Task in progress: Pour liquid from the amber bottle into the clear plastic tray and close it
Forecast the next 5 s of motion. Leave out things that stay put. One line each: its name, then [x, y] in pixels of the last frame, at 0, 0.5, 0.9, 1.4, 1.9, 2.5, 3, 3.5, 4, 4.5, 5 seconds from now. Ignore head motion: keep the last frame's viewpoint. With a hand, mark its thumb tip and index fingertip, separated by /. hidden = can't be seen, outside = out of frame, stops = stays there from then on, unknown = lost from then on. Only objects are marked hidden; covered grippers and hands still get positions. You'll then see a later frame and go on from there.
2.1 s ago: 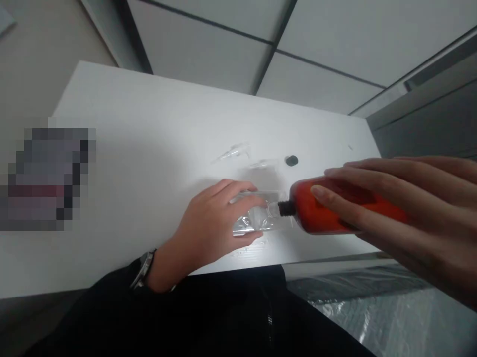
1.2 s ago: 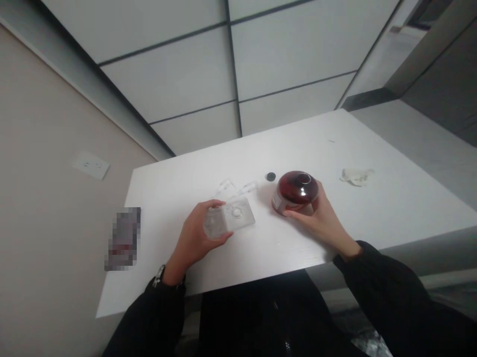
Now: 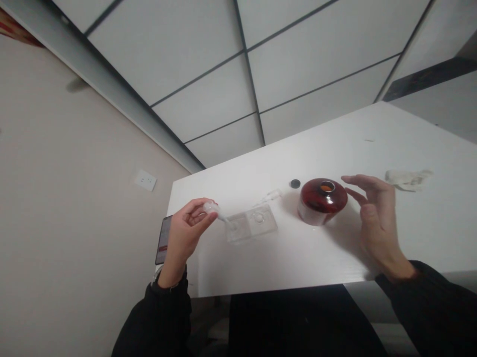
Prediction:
clear square plastic container: [238, 227] [238, 227] [238, 228] [237, 227] [237, 227] [230, 234] [231, 235] [231, 235] [227, 233] stops
white pump head with tube: [212, 209] [230, 223] [228, 223] [229, 223] [230, 223] hidden hidden hidden hidden hidden hidden
left hand: [218, 212]/[212, 206] [238, 229]/[231, 218] [244, 240]/[227, 223] [243, 239]/[226, 222] [244, 239]/[229, 220] [248, 237]/[235, 218] stops
right hand: [356, 206]/[356, 180] [353, 203]/[352, 180] [357, 204]/[356, 179] [353, 203]/[355, 179] [355, 206]/[356, 181] [227, 224]/[229, 223] [228, 228]/[219, 233] [230, 230]/[222, 228] [231, 228]/[233, 222] stops

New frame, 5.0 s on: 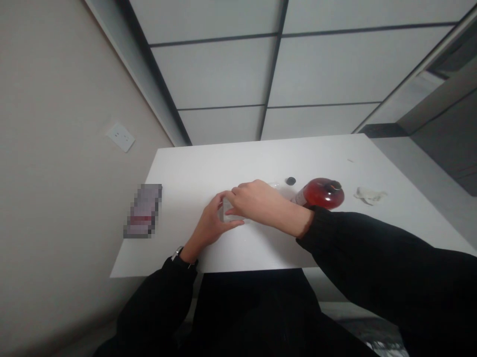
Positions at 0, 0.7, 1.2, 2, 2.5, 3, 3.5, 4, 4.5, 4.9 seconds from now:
clear square plastic container: [227, 211] [223, 212] [225, 210] [242, 207] [240, 210] [241, 210] [239, 211] [239, 209] [241, 210] [233, 214]
white pump head with tube: [270, 185] [270, 185] [270, 185] [284, 193] [299, 202] [262, 199] [256, 206] [258, 204] [258, 205] [260, 207]
left hand: [243, 221]/[232, 199] [236, 216]/[229, 197] [237, 215]/[230, 194] [249, 220]/[253, 188] [247, 223]/[244, 199] [247, 226]/[244, 198] [248, 225]/[243, 197] [247, 225]/[244, 195] [247, 225]/[244, 195] [249, 237]/[234, 179]
right hand: [232, 207]/[231, 202] [230, 202]/[229, 200] [232, 207]/[237, 197] [275, 193]/[262, 184] [300, 207]/[292, 199] [273, 204]/[259, 203] [262, 215]/[258, 201] [264, 218]/[272, 209] [255, 211]/[251, 200] [252, 226]/[254, 194]

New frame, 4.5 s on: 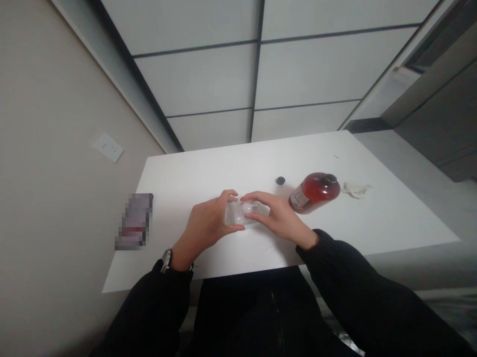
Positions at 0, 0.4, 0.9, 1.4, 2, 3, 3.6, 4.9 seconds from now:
clear square plastic container: [232, 213] [223, 218] [225, 228] [226, 230] [228, 231] [226, 230] [228, 233] [215, 186]
clear square plastic container: [251, 211] [251, 212] [262, 215] [263, 221] [263, 225] [262, 222] [264, 222] [239, 185]
white pump head with tube: hidden [221, 213] [218, 226] [220, 228] [221, 229] [220, 225] [221, 229] [215, 179]
white pump head with tube: [247, 207] [250, 209] [264, 209] [266, 216] [262, 221] [264, 217] [266, 217] [238, 178]
left hand: [239, 227]/[234, 197] [240, 239]/[221, 183] [233, 238]/[228, 212] [234, 244]/[231, 218] [233, 242]/[228, 214] [235, 244]/[229, 214] [236, 246]/[231, 216] [225, 193]/[213, 158]
right hand: [244, 213]/[240, 202] [243, 228]/[243, 196] [259, 231]/[258, 206] [262, 239]/[260, 214] [260, 237]/[257, 210] [260, 238]/[258, 212] [261, 237]/[259, 212] [247, 200]/[252, 163]

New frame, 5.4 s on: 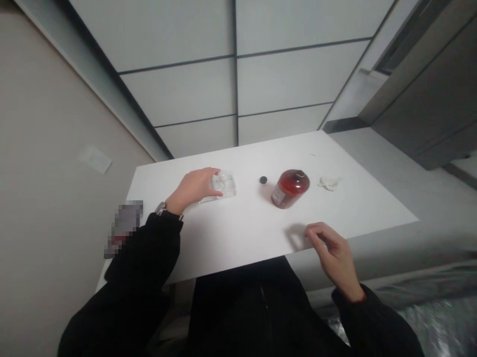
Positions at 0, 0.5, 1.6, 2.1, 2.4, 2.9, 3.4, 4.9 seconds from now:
clear square plastic container: [210, 194] [207, 188] [206, 191] [206, 191] [207, 191] [205, 188] [183, 176] [195, 178]
clear square plastic container: [227, 184] [225, 179] [223, 180] [224, 180] [224, 180] [222, 177] [202, 163] [214, 168]
white pump head with tube: [223, 178] [220, 173] [219, 175] [220, 174] [219, 173] [217, 170] [195, 153] [208, 160]
crumpled white tissue: [329, 182] [324, 186] [210, 232] [257, 226] [287, 222] [222, 235] hidden [356, 199]
left hand: [220, 193]/[221, 174] [218, 187]/[216, 168] [219, 189]/[217, 170] [218, 188]/[216, 171] [218, 189]/[217, 169] [217, 186]/[213, 168] [196, 173]/[190, 156] [211, 174]/[203, 159]
right hand: [308, 229]/[306, 237] [329, 195]/[322, 184] [213, 255]/[207, 238] [184, 283]/[180, 257] [289, 246]/[284, 223] [221, 279]/[217, 240] [211, 188]/[222, 173] [339, 213]/[354, 195]

